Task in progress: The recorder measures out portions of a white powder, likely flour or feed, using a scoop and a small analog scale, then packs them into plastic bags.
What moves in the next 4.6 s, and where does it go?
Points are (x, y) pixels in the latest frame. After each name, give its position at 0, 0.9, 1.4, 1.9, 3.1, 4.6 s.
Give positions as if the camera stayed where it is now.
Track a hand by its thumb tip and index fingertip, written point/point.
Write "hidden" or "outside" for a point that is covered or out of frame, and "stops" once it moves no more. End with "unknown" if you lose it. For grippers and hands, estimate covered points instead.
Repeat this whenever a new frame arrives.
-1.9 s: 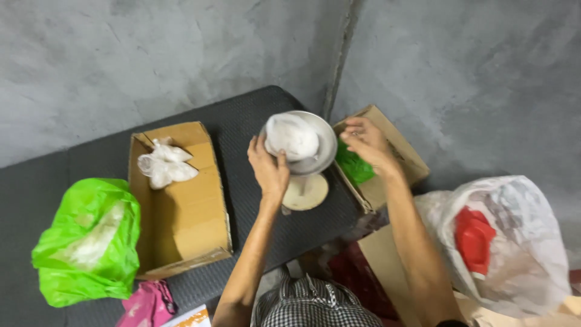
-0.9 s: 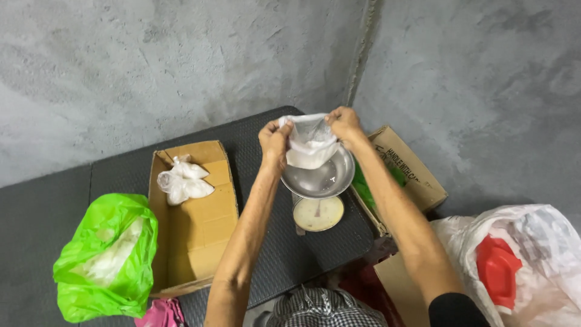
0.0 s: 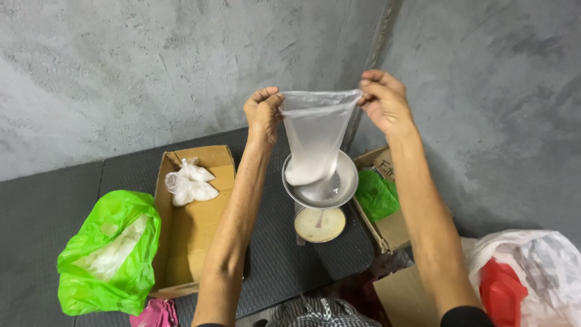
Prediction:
clear plastic bag of white powder: (314, 141) (314, 152) (316, 145) (321, 157) (317, 171) (320, 179)
left hand: (280, 96)/(276, 91) (315, 125)/(304, 101) (333, 170)/(322, 148) (317, 160)/(322, 159) (316, 163)/(316, 158) (306, 171)/(309, 169)
right hand: (362, 87)/(365, 78) (303, 146)/(311, 123) (303, 142)/(308, 133) (313, 126)/(317, 125) (345, 192)/(345, 191) (308, 174)/(309, 163)

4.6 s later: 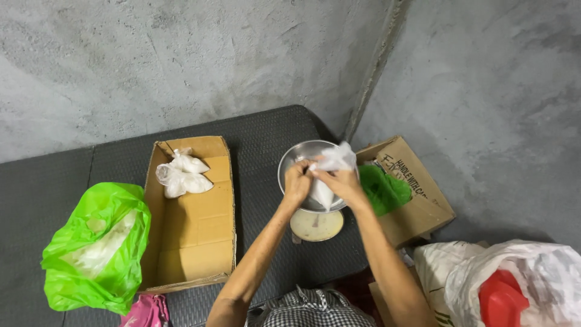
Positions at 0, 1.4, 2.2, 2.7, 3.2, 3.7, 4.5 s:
clear plastic bag of white powder: (327, 177) (314, 163) (308, 170) (304, 171) (311, 175) (308, 170) (210, 191)
left hand: (313, 168)/(316, 165) (311, 169)/(309, 165) (309, 165)/(313, 162) (304, 167)/(308, 166) (310, 171)/(308, 164) (300, 164)/(305, 157) (214, 189)/(214, 186)
right hand: (315, 172)/(317, 161) (317, 166)/(319, 163) (312, 164)/(315, 160) (311, 175)/(310, 173) (320, 164)/(317, 152) (312, 176)/(319, 160) (229, 174)/(227, 173)

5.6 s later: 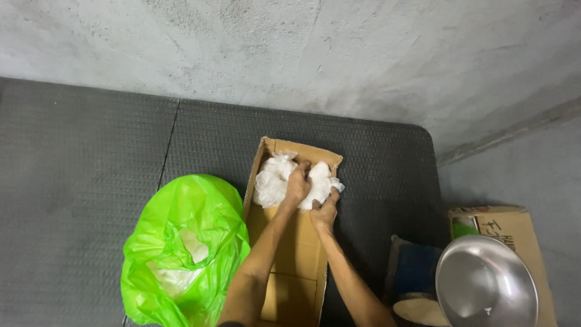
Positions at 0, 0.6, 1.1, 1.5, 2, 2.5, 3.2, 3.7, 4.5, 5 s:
thin clear plastic bag: hidden hidden hidden hidden hidden hidden hidden (216, 247) (239, 267) (341, 315)
small knotted packet of white powder: (271, 188) (268, 183) (280, 190) (287, 188) (278, 184) (273, 180) stops
left hand: (309, 179)/(310, 164) (298, 194)/(304, 176) (270, 192)/(271, 181) (271, 190)/(275, 168) (283, 215)/(275, 190) (283, 256)/(284, 240) (268, 292)/(269, 281) (200, 261)/(201, 239) (236, 284)/(228, 266) (342, 325)/(348, 311)
right hand: (314, 200)/(336, 186) (316, 205)/(321, 189) (287, 191)/(288, 186) (301, 182)/(298, 173) (293, 214)/(287, 193) (287, 275)/(288, 260) (286, 288)/(280, 267) (228, 280)/(222, 269) (261, 258)/(267, 249) (346, 317)/(354, 307)

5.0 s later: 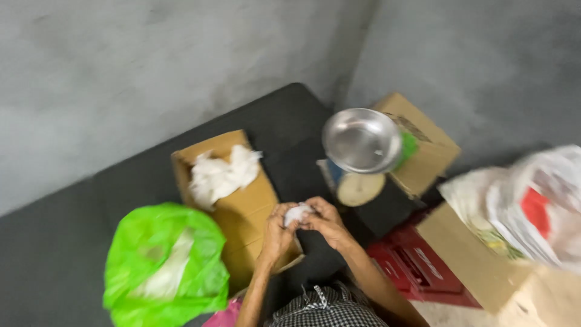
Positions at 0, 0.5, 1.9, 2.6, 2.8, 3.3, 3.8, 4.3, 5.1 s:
thin clear plastic bag: (297, 214) (433, 226) (478, 227) (487, 224) (490, 229) (477, 231) (468, 226) (483, 227) (469, 224)
left hand: (298, 218)/(295, 206) (402, 221)/(404, 214) (470, 219)/(479, 218) (455, 207)/(462, 204) (471, 202)/(482, 207) (452, 219)/(454, 213) (443, 204)/(450, 202) (491, 227)/(490, 211) (451, 208)/(460, 205)
right hand: (304, 215)/(305, 205) (451, 233)/(453, 234) (481, 242)/(484, 239) (525, 226)/(547, 214) (503, 228)/(515, 227) (519, 226)/(519, 227) (485, 247)/(489, 237) (499, 220)/(495, 219) (505, 228)/(499, 225)

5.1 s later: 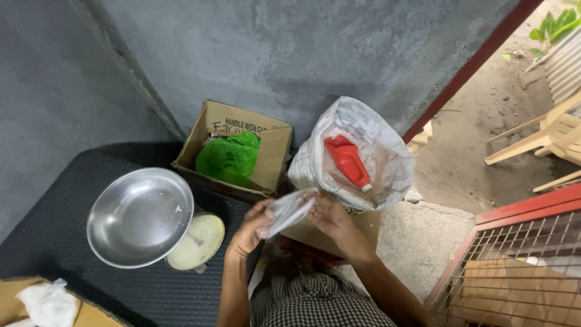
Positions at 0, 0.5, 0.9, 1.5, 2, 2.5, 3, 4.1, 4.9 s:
thin clear plastic bag: (289, 211) (282, 206) (249, 182) hidden hidden hidden hidden (288, 204) (318, 162)
red plastic scoop: (348, 161) (348, 161) (348, 154) (354, 161) (381, 167) (368, 183) (344, 184) (358, 170) (369, 185)
left hand: (265, 209)/(272, 199) (261, 199)/(260, 188) (273, 175)/(270, 167) (321, 188)/(310, 169) (318, 185)/(310, 167) (318, 188)/(310, 172) (320, 188)/(312, 171) (276, 179)/(275, 179) (311, 143)/(306, 140)
right hand: (315, 194)/(311, 193) (309, 217)/(300, 201) (352, 167)/(358, 153) (366, 158)/(369, 145) (380, 160)/(384, 155) (375, 182)/(368, 175) (348, 190)/(350, 178) (362, 177)/(373, 169) (380, 192)/(386, 185)

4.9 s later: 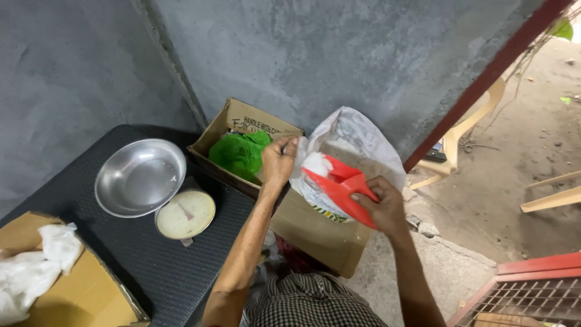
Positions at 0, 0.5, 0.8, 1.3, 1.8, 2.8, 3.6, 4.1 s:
thin clear plastic bag: (300, 159) (256, 163) (204, 169) (142, 178) (158, 178) (152, 179) (142, 168) (136, 185)
red plastic scoop: (343, 186) (292, 177) (239, 174) (153, 174) (147, 169) (133, 167) (177, 155) (333, 174)
left hand: (295, 140)/(293, 138) (265, 176)/(266, 171) (205, 190)/(208, 184) (127, 198)/(126, 197) (125, 179)/(127, 175) (109, 173)/(115, 169) (121, 169)/(98, 154) (252, 176)/(248, 159)
right hand: (355, 195)/(361, 189) (297, 183)/(302, 178) (246, 178)/(252, 171) (160, 176)/(169, 164) (157, 173)/(161, 158) (142, 172)/(137, 159) (195, 161)/(206, 151) (341, 182)/(354, 177)

